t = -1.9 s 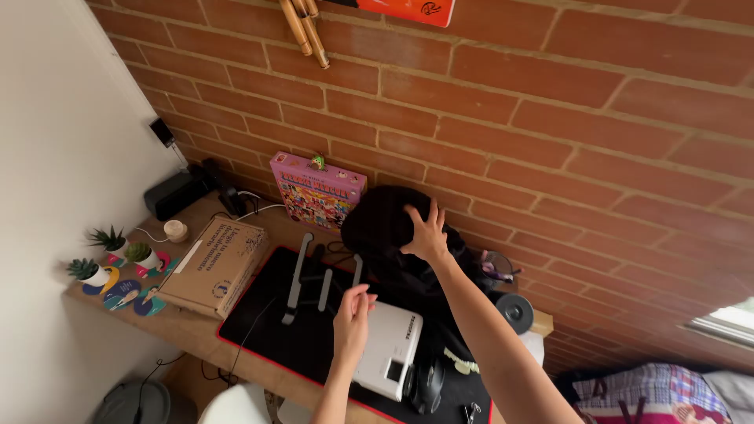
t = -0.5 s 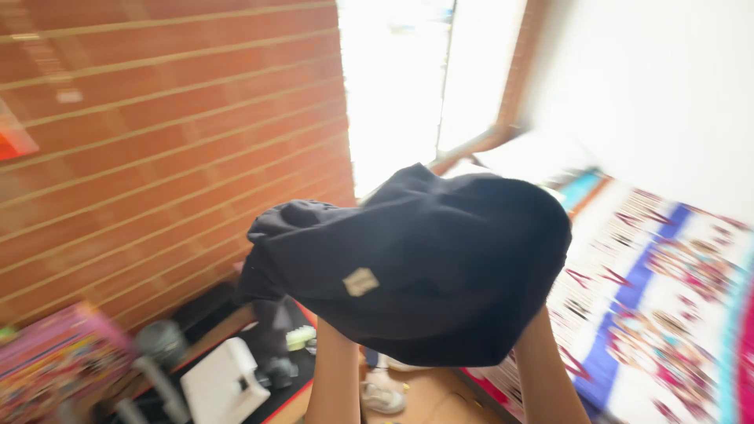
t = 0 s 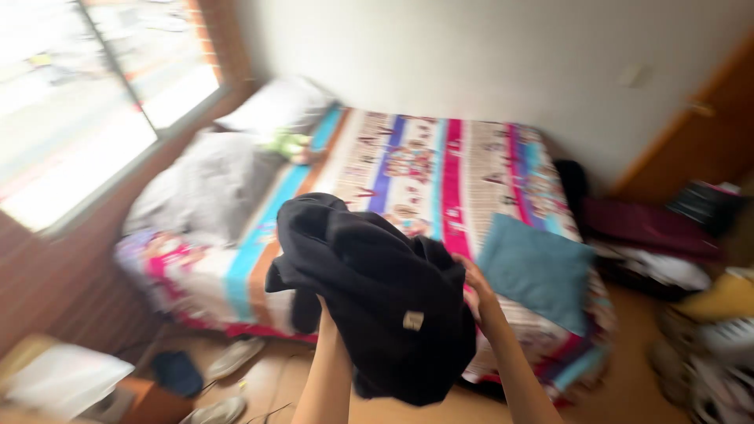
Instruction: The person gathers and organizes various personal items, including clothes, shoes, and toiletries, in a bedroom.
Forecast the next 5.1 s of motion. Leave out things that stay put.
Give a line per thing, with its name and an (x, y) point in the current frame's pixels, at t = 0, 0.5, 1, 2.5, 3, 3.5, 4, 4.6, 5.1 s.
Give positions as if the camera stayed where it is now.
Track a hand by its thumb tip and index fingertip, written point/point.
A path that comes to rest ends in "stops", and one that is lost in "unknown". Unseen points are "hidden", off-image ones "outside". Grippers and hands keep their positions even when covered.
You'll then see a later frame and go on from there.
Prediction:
black sweatshirt: (377, 300) (551, 285) (616, 305) outside outside outside outside outside outside
left hand: (331, 251)/(356, 240) (487, 241)/(506, 240) (534, 296)/(531, 298) outside outside outside outside outside outside
right hand: (468, 274)/(460, 263) (595, 318)/(593, 288) outside outside outside outside outside outside outside

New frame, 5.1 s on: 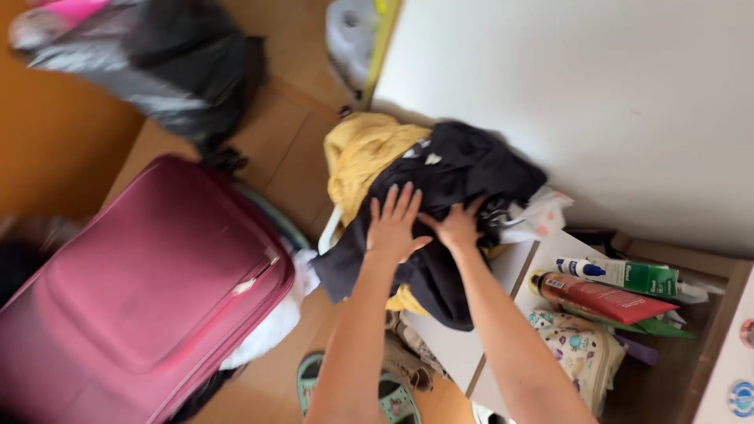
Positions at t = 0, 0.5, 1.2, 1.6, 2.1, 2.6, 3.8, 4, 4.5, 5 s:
black sweatshirt: (442, 206) (417, 228) stops
left hand: (429, 248)/(417, 192) outside unknown
right hand: (418, 218)/(457, 184) (271, 420)/(285, 368) unknown

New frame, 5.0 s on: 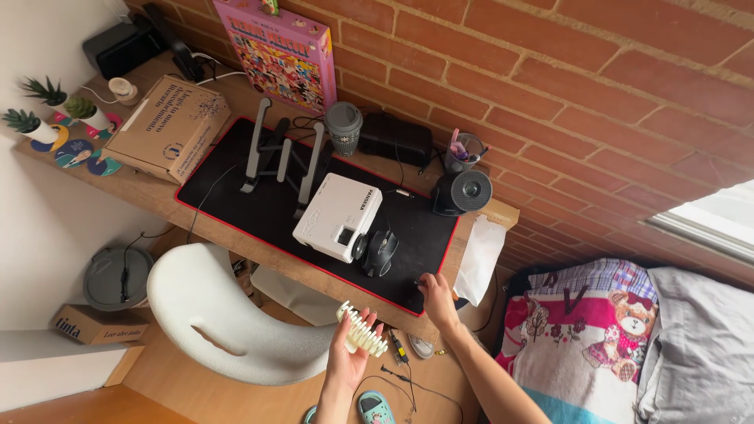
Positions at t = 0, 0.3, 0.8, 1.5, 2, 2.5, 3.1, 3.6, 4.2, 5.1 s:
pale green hair claw clip: (362, 330) (358, 322) (313, 318) (250, 260) (227, 267) (212, 377) outside outside hidden hidden
grey lidded travel cup: (343, 126) (343, 126) (343, 126) (338, 122) (342, 124) (239, 258) outside outside hidden hidden
left hand: (344, 316)/(353, 309) (348, 308)/(347, 298) (300, 314)/(316, 302) (228, 244)/(250, 245) (203, 253)/(229, 252) (176, 378)/(203, 358) outside outside unknown
right hand: (420, 285)/(419, 277) (374, 327)/(368, 315) (318, 358)/(308, 344) (332, 140)/(337, 94) (332, 134)/(345, 96) (231, 282)/(201, 225) outside unknown

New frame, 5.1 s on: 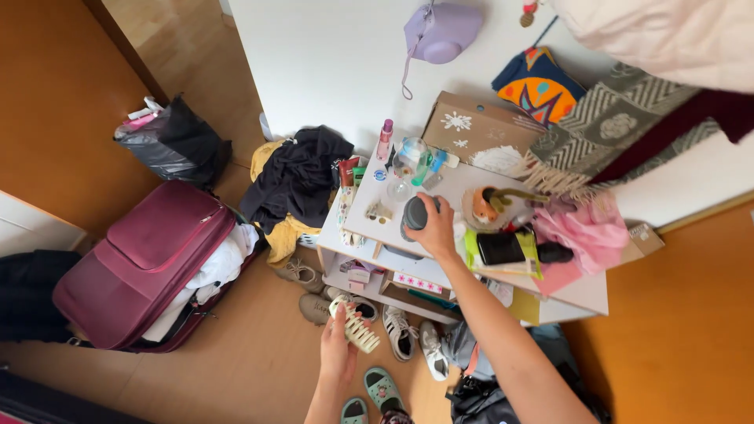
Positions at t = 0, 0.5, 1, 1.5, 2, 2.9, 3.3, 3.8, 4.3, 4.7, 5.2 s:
pale green hair claw clip: (355, 325) (368, 296) (396, 334) (432, 400) (413, 415) (361, 256) (356, 254) (358, 239) (365, 228) hidden hidden
floral toiletry pouch: (348, 212) (348, 212) (348, 212) (348, 212) (348, 212) (351, 212) (351, 213) (336, 208) (328, 202) stops
left hand: (338, 308)/(353, 306) (353, 281)/(365, 282) (381, 322)/(393, 319) (415, 379)/(426, 371) (395, 401)/(399, 390) (342, 232)/(333, 225) (340, 224)/(337, 233) (327, 219)/(325, 221) (323, 231)/(318, 229) (325, 281)/(332, 282) (367, 315)/(379, 323)
right hand: (407, 231)/(420, 196) (394, 230)/(414, 189) (395, 346)/(399, 325) (438, 421)/(440, 410) outside (367, 260)/(372, 260) (365, 258)/(369, 258) (363, 244)/(370, 242) (366, 236)/(375, 243) (347, 299)/(349, 298) (405, 335)/(405, 332)

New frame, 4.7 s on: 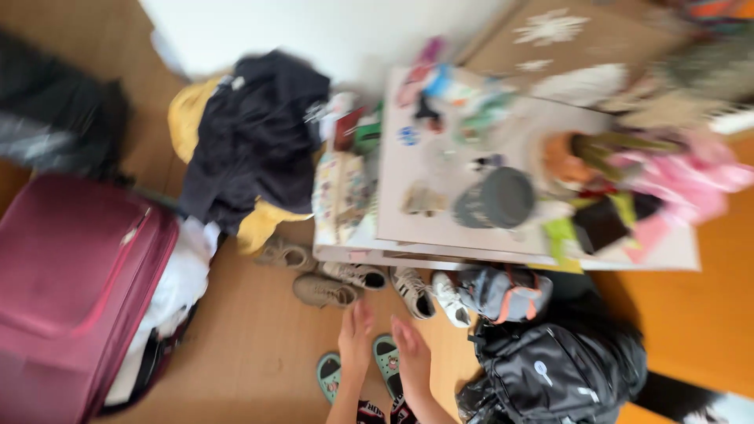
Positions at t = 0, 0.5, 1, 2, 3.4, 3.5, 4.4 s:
black wallet: (600, 224) (600, 224) (600, 224) (583, 293) (659, 275) (655, 259) (668, 239)
pink satin cloth: (689, 179) (689, 179) (689, 179) (689, 179) (689, 179) (689, 179) (686, 160)
left hand: (358, 309)/(363, 303) (451, 370)/(465, 370) (519, 362)/(528, 363) (556, 342)/(541, 331) (580, 324)/(584, 323) (568, 319)/(571, 318) (587, 305)/(588, 303)
right hand: (396, 328)/(394, 320) (521, 396)/(510, 382) (603, 274)/(615, 268) (596, 302)/(586, 282) (671, 282)/(658, 277) (667, 265)/(654, 263) (733, 152)/(731, 139)

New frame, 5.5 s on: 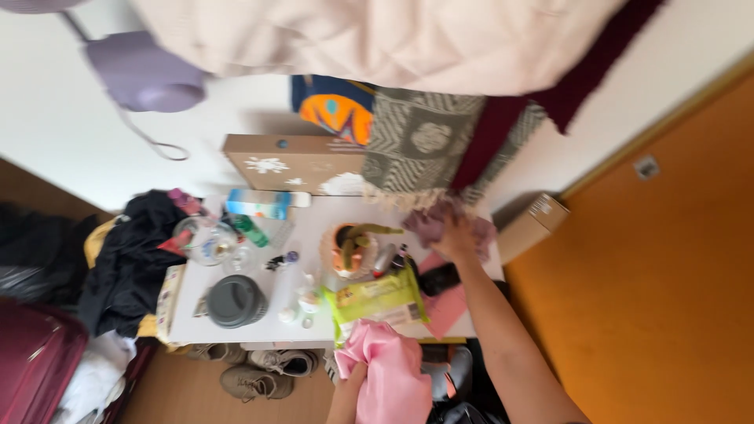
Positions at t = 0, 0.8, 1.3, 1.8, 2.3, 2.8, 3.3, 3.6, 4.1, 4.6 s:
pink satin cloth: (386, 371) (368, 378) outside outside (19, 408) (51, 365) (128, 414) outside outside outside
mauve garment: (448, 227) (675, 244) outside outside (68, 269) (101, 259) (102, 255) (102, 255) hidden hidden
left hand: (363, 362)/(367, 355) (344, 363)/(353, 351) outside outside outside/(12, 390) (24, 359)/(42, 350) (120, 383)/(131, 376) outside outside outside
right hand: (427, 247)/(447, 207) (720, 239)/(736, 225) (283, 414)/(292, 377) outside (76, 285)/(108, 245) (107, 284)/(115, 257) outside outside outside unknown

